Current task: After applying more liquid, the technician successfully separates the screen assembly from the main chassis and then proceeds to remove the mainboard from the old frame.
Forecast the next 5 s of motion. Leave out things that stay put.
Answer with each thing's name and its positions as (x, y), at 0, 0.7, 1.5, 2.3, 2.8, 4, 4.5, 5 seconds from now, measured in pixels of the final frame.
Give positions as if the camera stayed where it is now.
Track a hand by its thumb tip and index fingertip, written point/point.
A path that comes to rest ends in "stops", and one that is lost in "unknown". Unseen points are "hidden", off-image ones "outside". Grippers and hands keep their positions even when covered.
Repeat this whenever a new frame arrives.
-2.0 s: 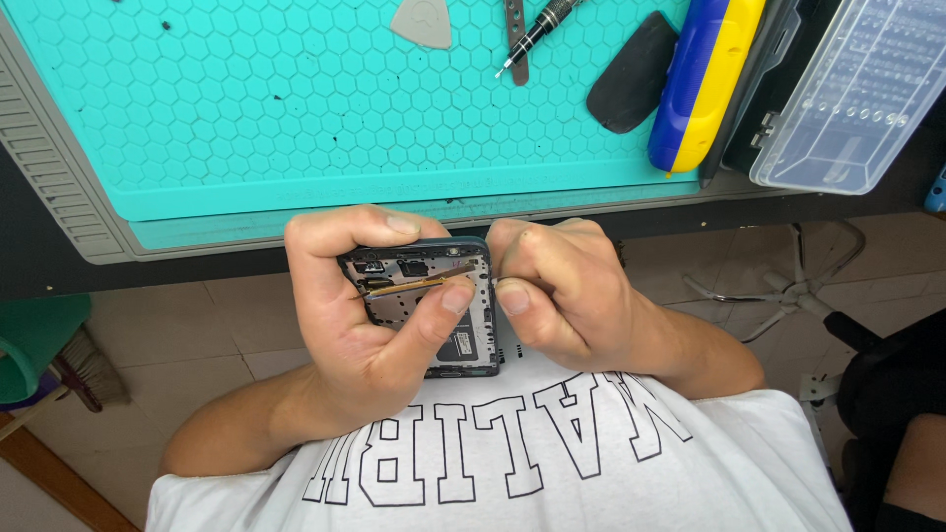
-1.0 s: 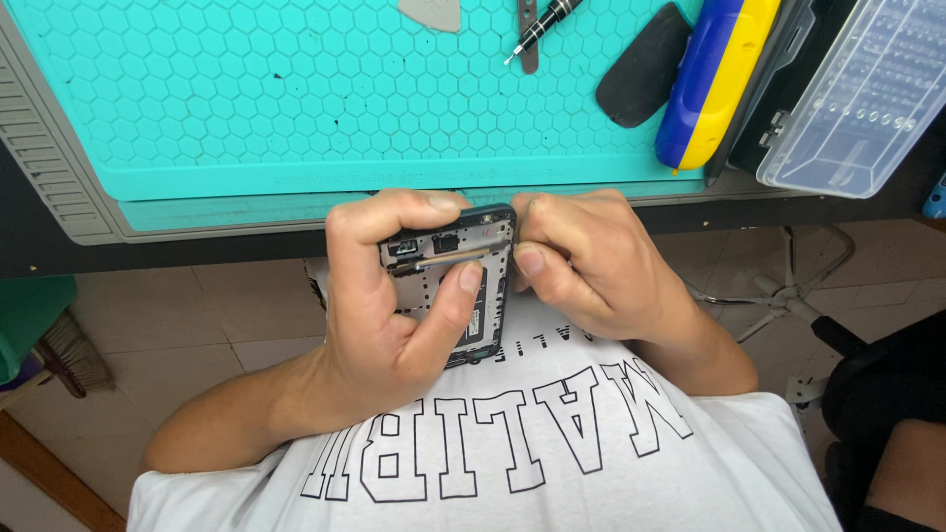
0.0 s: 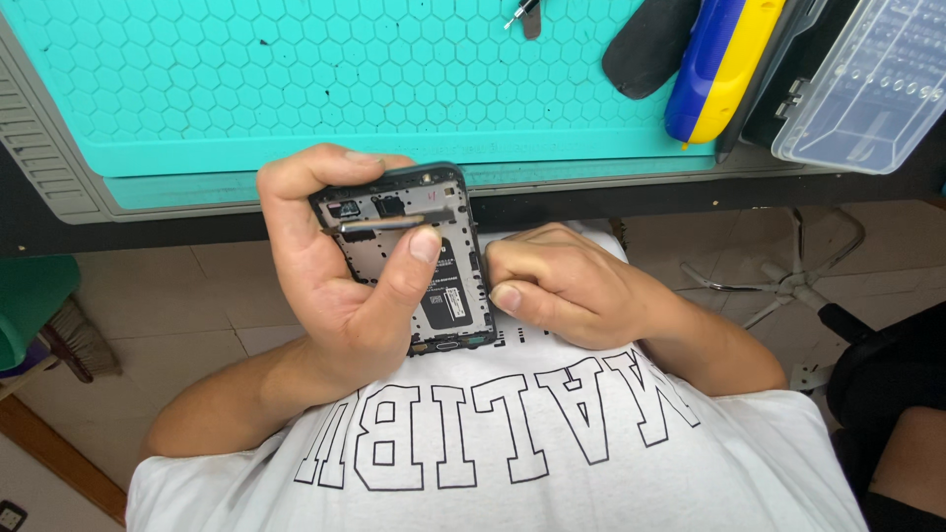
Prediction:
opened Samsung phone chassis: (411, 259) (399, 249) (370, 214) (331, 221) (374, 210) (375, 355) (405, 333) (397, 339)
left hand: (421, 231)/(360, 173) (380, 240)/(409, 132) (165, 157)/(340, 60) (79, 179)/(274, 78) (179, 127)/(350, 57) (254, 517)/outside (331, 521)/outside outside
right hand: (500, 292)/(529, 294) (495, 295)/(529, 294) (511, 306)/(536, 319) (509, 298)/(546, 298) (515, 308)/(539, 319) (429, 255)/(492, 267) (430, 244)/(494, 267) (420, 210)/(466, 204)

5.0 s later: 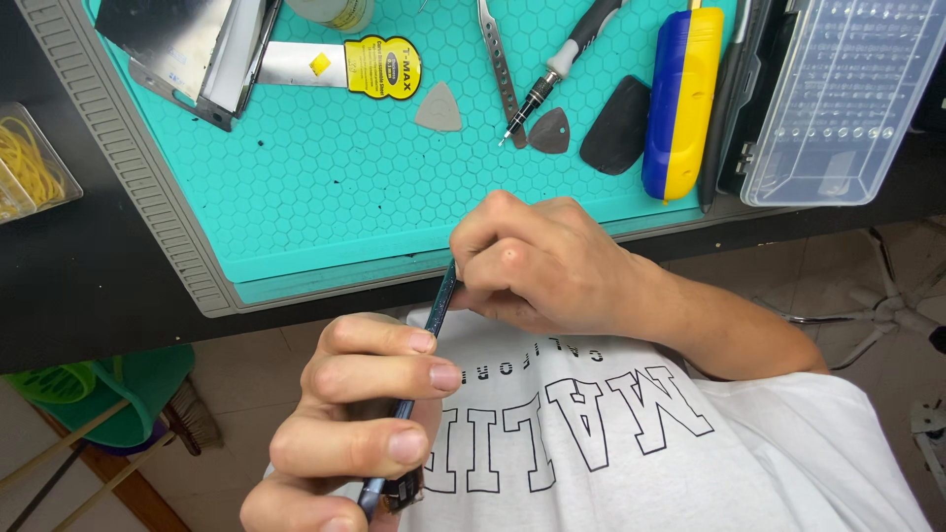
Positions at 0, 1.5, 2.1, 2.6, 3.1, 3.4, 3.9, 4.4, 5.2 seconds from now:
opened Samsung phone chassis: (417, 377) (439, 335) (449, 358) (326, 261) (269, 295) (296, 261) (363, 233) (379, 267) (365, 277)
needle-tip squeeze bottle: (334, 12) (334, 12) (334, 12) (334, 12) (334, 12) outside (647, 34) (730, 222) (679, 247)
left hand: (353, 528)/(354, 503) (421, 464)/(426, 350) (446, 449)/(468, 317) (186, 348)/(280, 177) (268, 313)/(285, 251) (240, 273)/(278, 197) (444, 258)/(329, 139) (418, 333)/(423, 160) (403, 342)/(409, 161)
right hand: (444, 286)/(473, 280) (458, 296)/(506, 282) (484, 299)/(549, 280) (453, 282)/(485, 204) (418, 87)/outside (318, 18)/outside (645, 146)/outside (736, 293)/(716, 155) (676, 315)/(666, 187)

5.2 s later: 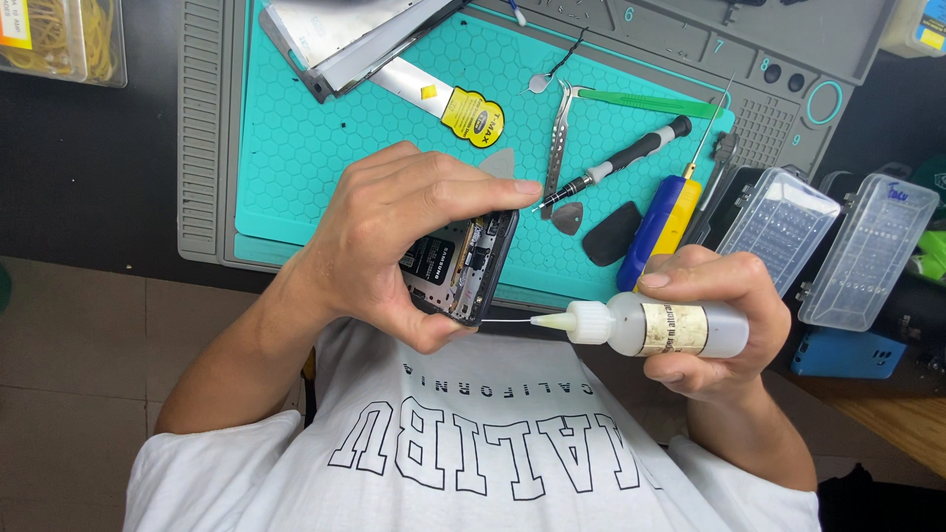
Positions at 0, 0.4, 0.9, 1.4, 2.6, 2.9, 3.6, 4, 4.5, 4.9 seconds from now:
opened Samsung phone chassis: (458, 266) (455, 267) (455, 270) (451, 276) (456, 272) (441, 274) (440, 253) (412, 233) (394, 213) (408, 223)
needle-tip squeeze bottle: (661, 327) (656, 327) (653, 308) (658, 285) (682, 182) (688, 105) (662, 54) (661, 33) (661, 33) (675, 9)
left hand: (477, 327)/(525, 195) (471, 334)/(521, 201) (474, 333)/(519, 207) (472, 335)/(517, 210) (479, 338)/(505, 205) (475, 342)/(472, 212) (485, 325)/(441, 178) (476, 301)/(386, 159) (452, 272)/(381, 140) (442, 265)/(392, 149)
right hand: (656, 372)/(663, 283) (654, 374)/(661, 284) (656, 350)/(655, 263) (664, 322)/(661, 247) (644, 202)/(716, 146) (650, 132)/(714, 80) (632, 104)/(698, 29) (573, 211)/(606, 163) (634, 87)/(689, 83) (649, 37)/(699, 38)

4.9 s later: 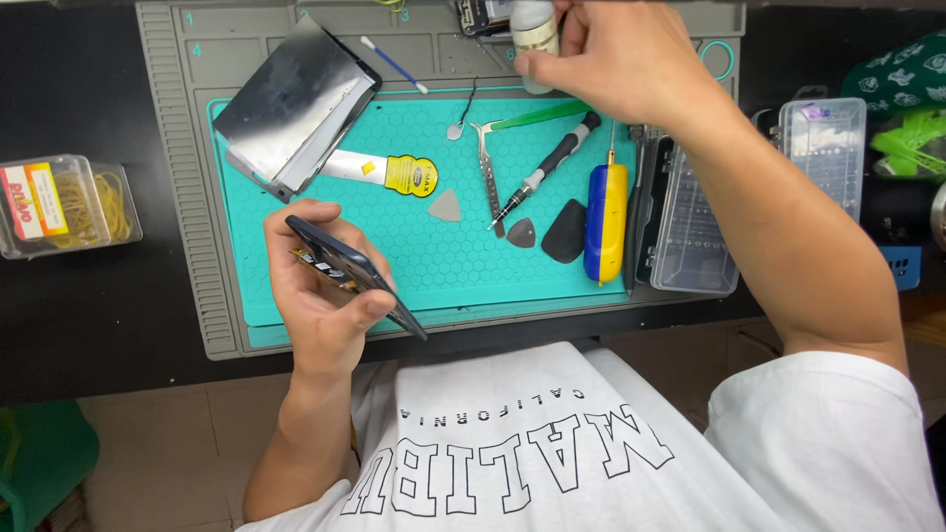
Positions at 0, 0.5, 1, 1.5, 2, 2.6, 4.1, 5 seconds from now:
opened Samsung phone chassis: (355, 273) (457, 264) (452, 256) (411, 279) (406, 272) (394, 256) (386, 272) (389, 277)
dark gray triangular pry pick: (520, 233) (520, 233) (520, 233) (520, 233) (524, 228) (522, 230) (491, 290) (488, 314)
needle-tip squeeze bottle: (535, 41) (685, 82) (678, 92) stops
left hand: (387, 298)/(331, 221) (467, 252)/(437, 199) (466, 247)/(440, 201) (395, 260)/(410, 212) (379, 235)/(407, 207) (398, 244)/(382, 211) (405, 264)/(352, 226) (421, 271)/(359, 229)
right hand: (527, 68)/(567, 54) (655, 107)/(753, 128) (538, 258)/(568, 225) (525, 241)/(531, 210) (527, 230)/(535, 215) (528, 224)/(528, 214) (482, 293)/(489, 301) (485, 317)/(503, 320)

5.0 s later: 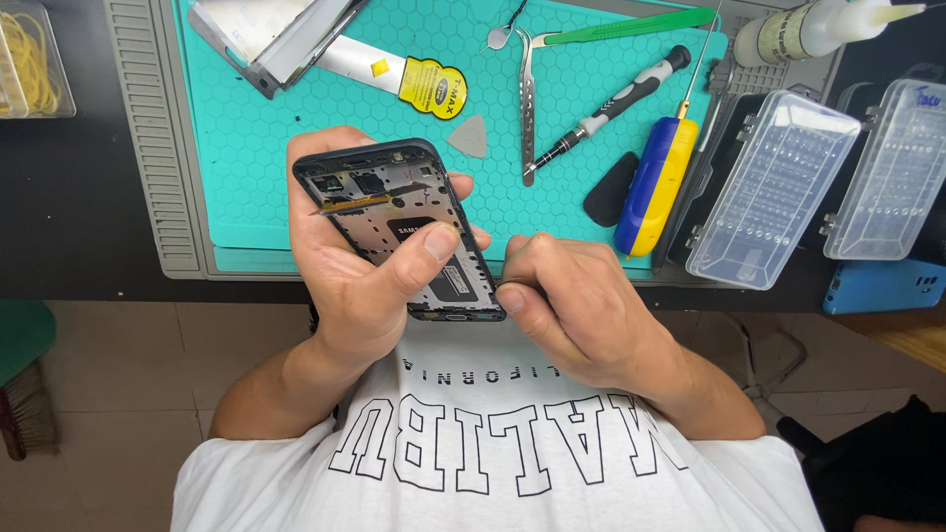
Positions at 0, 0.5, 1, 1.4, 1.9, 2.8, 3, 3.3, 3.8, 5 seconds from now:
opened Samsung phone chassis: (402, 229) (403, 231) (407, 232) (421, 232) (445, 271) (452, 290) (452, 294) (460, 295) (455, 311) (521, 346)
dark gray triangular pry pick: (510, 284) (520, 289) (518, 287) (512, 262) (536, 264) (542, 275) (542, 275) (553, 281) (547, 299) (590, 302)
left hand: (445, 228)/(369, 158) (450, 235)/(371, 157) (454, 230)/(371, 170) (470, 233)/(392, 172) (501, 287)/(431, 230) (503, 301)/(440, 251) (509, 297)/(445, 259) (519, 308)/(453, 260) (516, 314)/(455, 283) (531, 329)/(541, 293)
right hand: (509, 291)/(526, 293) (525, 293)/(528, 293) (516, 290)/(526, 291) (518, 270)/(523, 270) (531, 276)/(538, 282) (534, 283)/(544, 293) (531, 282)/(544, 303) (549, 286)/(551, 309) (543, 304)/(549, 297) (591, 310)/(586, 313)

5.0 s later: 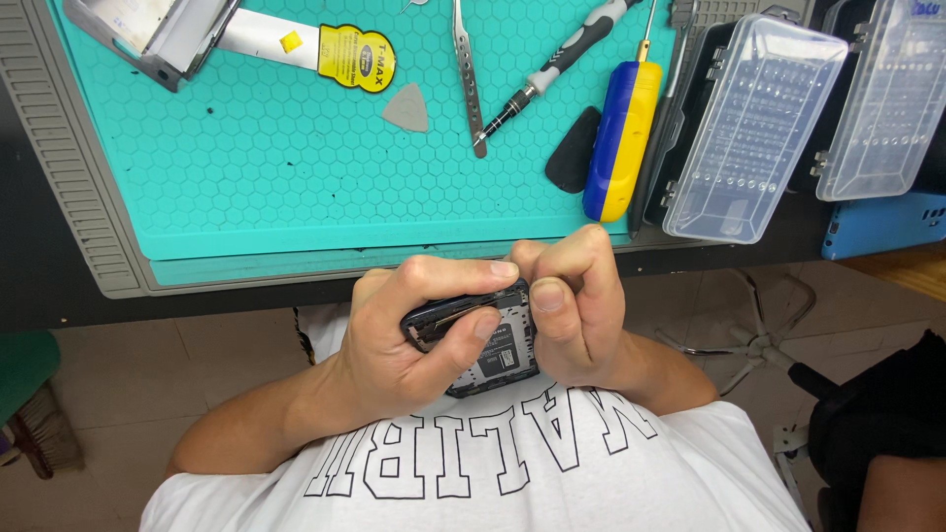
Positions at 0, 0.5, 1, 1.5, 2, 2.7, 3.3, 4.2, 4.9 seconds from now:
opened Samsung phone chassis: (476, 335) (479, 335) (481, 343) (483, 343) (483, 346) (490, 348) (488, 345) (493, 346) (498, 351)
dark gray triangular pry pick: (544, 281) (552, 291) (546, 314) (550, 319) (555, 323) (563, 321) (553, 304) (564, 313) (570, 312)
left hand: (486, 316)/(494, 275) (487, 317)/(494, 279) (479, 326)/(480, 293) (483, 333)/(485, 301) (487, 335)/(490, 304) (500, 339)/(508, 304) (501, 330)/(508, 294) (492, 332)/(492, 298) (511, 341)/(523, 311)
right hand: (547, 288)/(548, 291) (549, 310)/(550, 298) (546, 325)/(539, 317) (544, 330)/(545, 321) (548, 330)/(551, 324) (553, 327)/(557, 327) (548, 313)/(555, 304) (570, 324)/(549, 323) (566, 315)/(548, 315)

